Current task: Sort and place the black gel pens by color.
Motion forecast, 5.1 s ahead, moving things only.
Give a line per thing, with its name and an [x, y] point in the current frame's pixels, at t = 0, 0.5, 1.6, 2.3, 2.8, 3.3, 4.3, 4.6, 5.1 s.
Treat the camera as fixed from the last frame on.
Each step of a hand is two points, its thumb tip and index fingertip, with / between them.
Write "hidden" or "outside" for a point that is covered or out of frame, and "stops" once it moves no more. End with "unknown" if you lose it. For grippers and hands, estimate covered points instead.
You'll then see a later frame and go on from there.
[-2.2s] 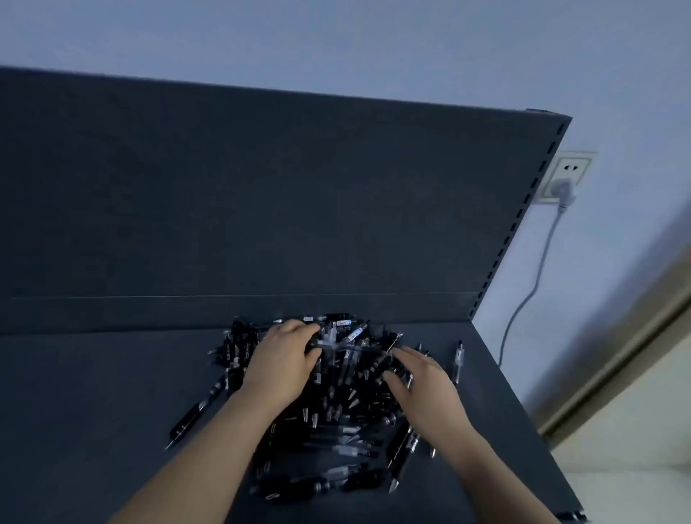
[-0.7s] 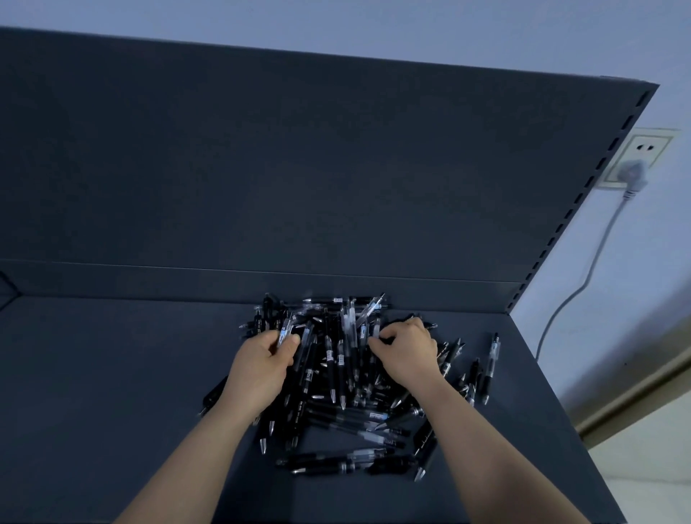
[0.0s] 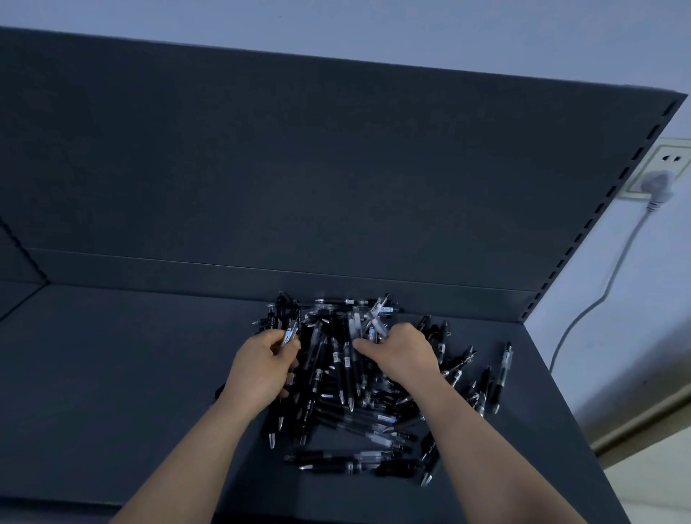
bunch of clear-barrel gel pens: [286, 346] [279, 347] [128, 360] [156, 361] stops
bunch of clear-barrel gel pens: [377, 326] [396, 335] [158, 363] [181, 364] stops
bunch of black gel pens: hidden hidden hidden hidden hidden hidden hidden [385, 361] [418, 393]
bunch of black gel pens: hidden hidden hidden hidden hidden [337, 359] [466, 359] [509, 398] [492, 413]
left hand: [296, 338]/[303, 342] [276, 348]/[289, 351] [130, 357]/[118, 359] [147, 357]/[148, 359] [181, 354]/[193, 338] [296, 358]/[298, 344] [328, 368]/[320, 368] [383, 367]/[390, 353] [404, 395]/[438, 374]
right hand: [358, 339]/[391, 353] [387, 329]/[386, 346] [174, 357]/[169, 366] [182, 359]/[187, 370] [260, 357]/[277, 341] [327, 361]/[343, 363] [459, 371]/[464, 396] [499, 406]/[509, 437] [474, 415]/[490, 445]

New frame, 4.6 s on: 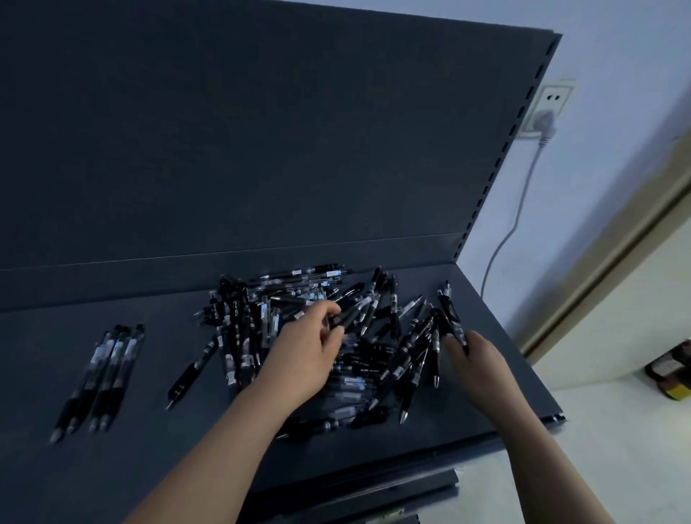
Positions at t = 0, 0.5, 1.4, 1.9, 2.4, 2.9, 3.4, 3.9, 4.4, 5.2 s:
bunch of black gel pens: [343, 319] [375, 340] [368, 307] [401, 328] [239, 330] outside outside [14, 372] [4, 391] [11, 379]
bunch of black gel pens: [456, 326] [441, 342] [454, 346] [460, 349] [325, 322] [83, 356] [22, 366] [33, 363] [26, 378] [25, 373]
left hand: [343, 324]/[347, 311] [366, 346]/[394, 319] [378, 317]/[365, 313] [400, 344]/[385, 348] [231, 341]/[235, 349] outside outside outside outside outside
right hand: [448, 335]/[460, 358] [429, 349]/[446, 370] [451, 337]/[447, 356] [454, 356]/[456, 366] [313, 330]/[312, 334] [58, 371]/[47, 383] [23, 364]/[2, 391] [6, 380]/[9, 357] [14, 373]/outside [97, 373]/[114, 337]

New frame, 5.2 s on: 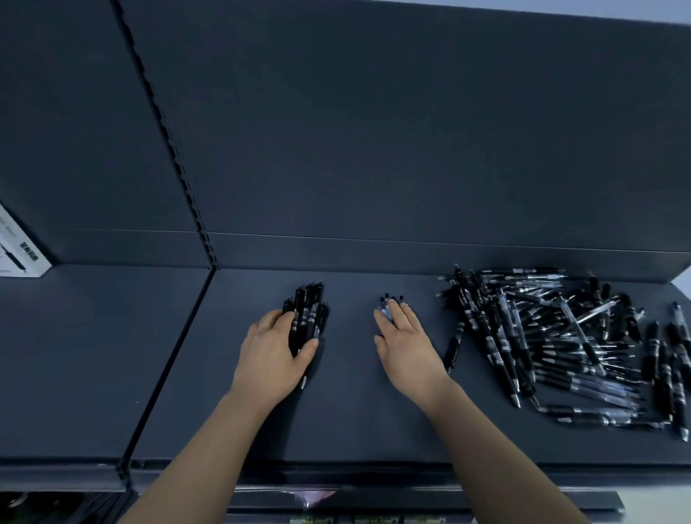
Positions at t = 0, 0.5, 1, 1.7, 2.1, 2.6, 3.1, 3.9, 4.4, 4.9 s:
bunch of black gel pens: [297, 324] [279, 328] stops
bunch of clear-barrel gel pens: hidden hidden hidden [541, 310] [542, 289] [536, 270] [547, 270] [563, 255] [561, 268] [553, 288]
bunch of clear-barrel gel pens: hidden hidden [586, 324] [598, 308] [621, 295] [620, 282] [639, 293] [633, 303] [614, 313] [624, 312]
left hand: [314, 336]/[291, 309] [378, 334]/[363, 313] [522, 322]/[503, 310] [545, 316]/[526, 324] [545, 287]/[536, 305] [534, 283]/[528, 283] [532, 281]/[531, 278] [568, 268]/[561, 259] [568, 272]/[563, 277] [555, 292]/[556, 299]
right hand: [378, 332]/[379, 305] [451, 333]/[457, 307] [590, 335]/[583, 318] [592, 311]/[592, 310] [617, 297]/[630, 319] [621, 287]/[628, 305] [635, 298]/[653, 316] [607, 308]/[636, 321] [606, 326]/[605, 321] [608, 323]/[606, 322]

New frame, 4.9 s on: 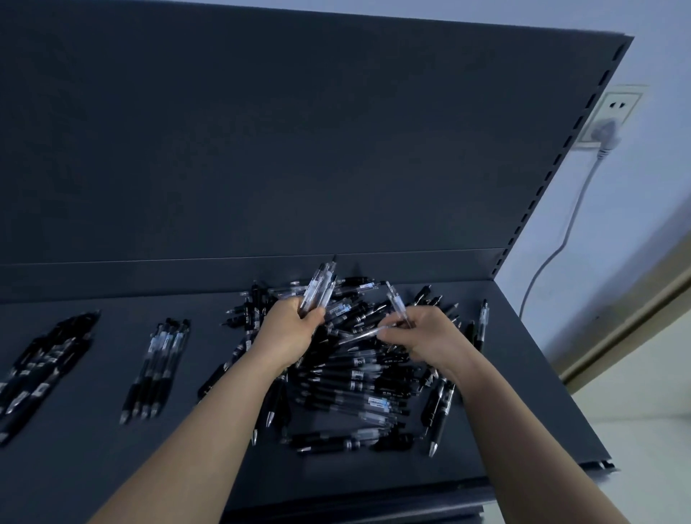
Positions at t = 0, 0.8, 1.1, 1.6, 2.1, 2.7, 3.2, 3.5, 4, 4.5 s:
bunch of clear-barrel gel pens: [314, 300] [102, 347] [122, 347] [130, 359] [126, 358] stops
bunch of clear-barrel gel pens: [394, 319] [201, 347] [181, 358] [185, 366] stops
bunch of clear-barrel gel pens: hidden hidden hidden hidden [354, 406] [354, 406] [361, 410] [366, 412] [372, 397] [348, 341]
left hand: [321, 304]/[325, 311] [111, 364]/[111, 367] [125, 355]/[111, 360] [131, 362]/[124, 367] [122, 355]/[113, 349] [182, 340]/[186, 332] [278, 359]/[283, 335] [361, 410]/[371, 381] [359, 392]/[363, 391] [337, 356]/[348, 338]
right hand: [377, 333]/[380, 330] [202, 346]/[193, 348] [190, 351]/[180, 365] [184, 361]/[189, 370] [209, 370]/[211, 345] [265, 364]/[251, 347] [349, 355]/[331, 344] [402, 406]/[394, 400] [423, 388]/[411, 384] [398, 401]/[395, 383]

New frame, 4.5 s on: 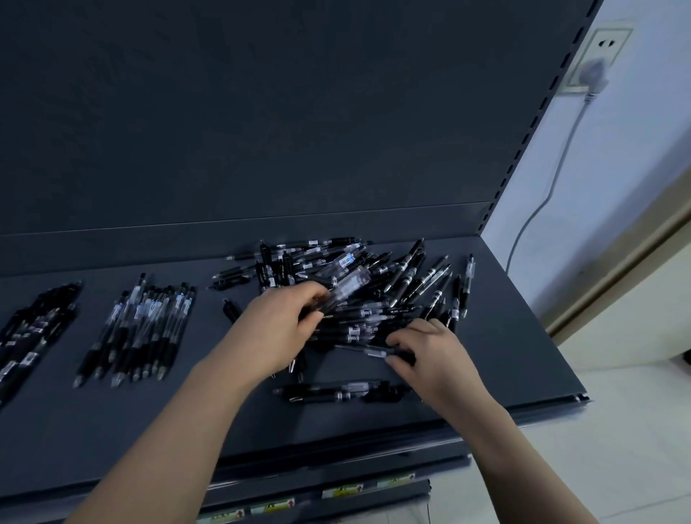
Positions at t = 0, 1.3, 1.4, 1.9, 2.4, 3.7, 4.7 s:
bunch of clear-barrel gel pens: [335, 296] [334, 330] [328, 310] [374, 271] [343, 263] [122, 319] [129, 327]
bunch of clear-barrel gel pens: [378, 351] [445, 315] [456, 321] [478, 280] [460, 251] [184, 320] [181, 318]
left hand: [324, 310]/[335, 293] [334, 344]/[316, 348] [333, 323]/[318, 334] [385, 276]/[381, 289] [354, 269]/[348, 286] [125, 316]/[104, 314] [137, 318]/[117, 311]
right hand: [386, 351]/[384, 335] [475, 300]/[466, 297] [481, 302]/[470, 306] [471, 282]/[484, 294] [450, 256]/[455, 268] [187, 299]/[199, 306] [182, 314]/[197, 308]

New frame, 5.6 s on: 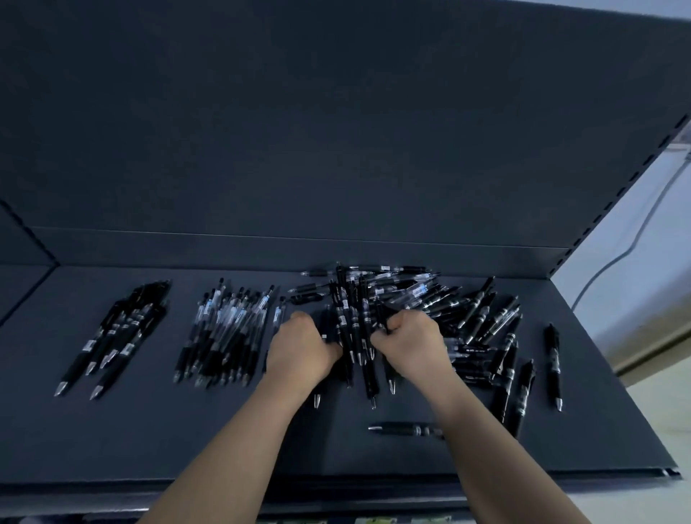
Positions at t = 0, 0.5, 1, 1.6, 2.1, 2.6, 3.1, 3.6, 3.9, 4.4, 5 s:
bunch of black gel pens: [322, 357] [337, 319] [314, 301] [332, 285] [310, 273] [84, 301] [66, 337] [39, 344] [37, 342] [25, 343] outside
bunch of black gel pens: [384, 351] [369, 307] [377, 297] [375, 300] [381, 285] [166, 315] [96, 330] [86, 333] [82, 335] [69, 335] [56, 340]
left hand: [336, 346]/[313, 338] [351, 326]/[342, 337] [321, 303]/[324, 315] [350, 298]/[338, 307] [318, 278]/[322, 297] [95, 315]/[93, 331] [72, 327]/[57, 337] [59, 330]/[56, 343] [58, 326]/[51, 337] [46, 325]/[44, 328] [206, 353]/[210, 335]
right hand: [380, 336]/[395, 348] [366, 313]/[381, 324] [368, 308]/[382, 318] [365, 317]/[385, 318] [370, 298]/[381, 307] [175, 322]/[188, 328] [97, 332]/[129, 329] [97, 330]/[137, 328] [89, 332]/[130, 330] [87, 329]/[132, 328] [240, 362]/[281, 327]

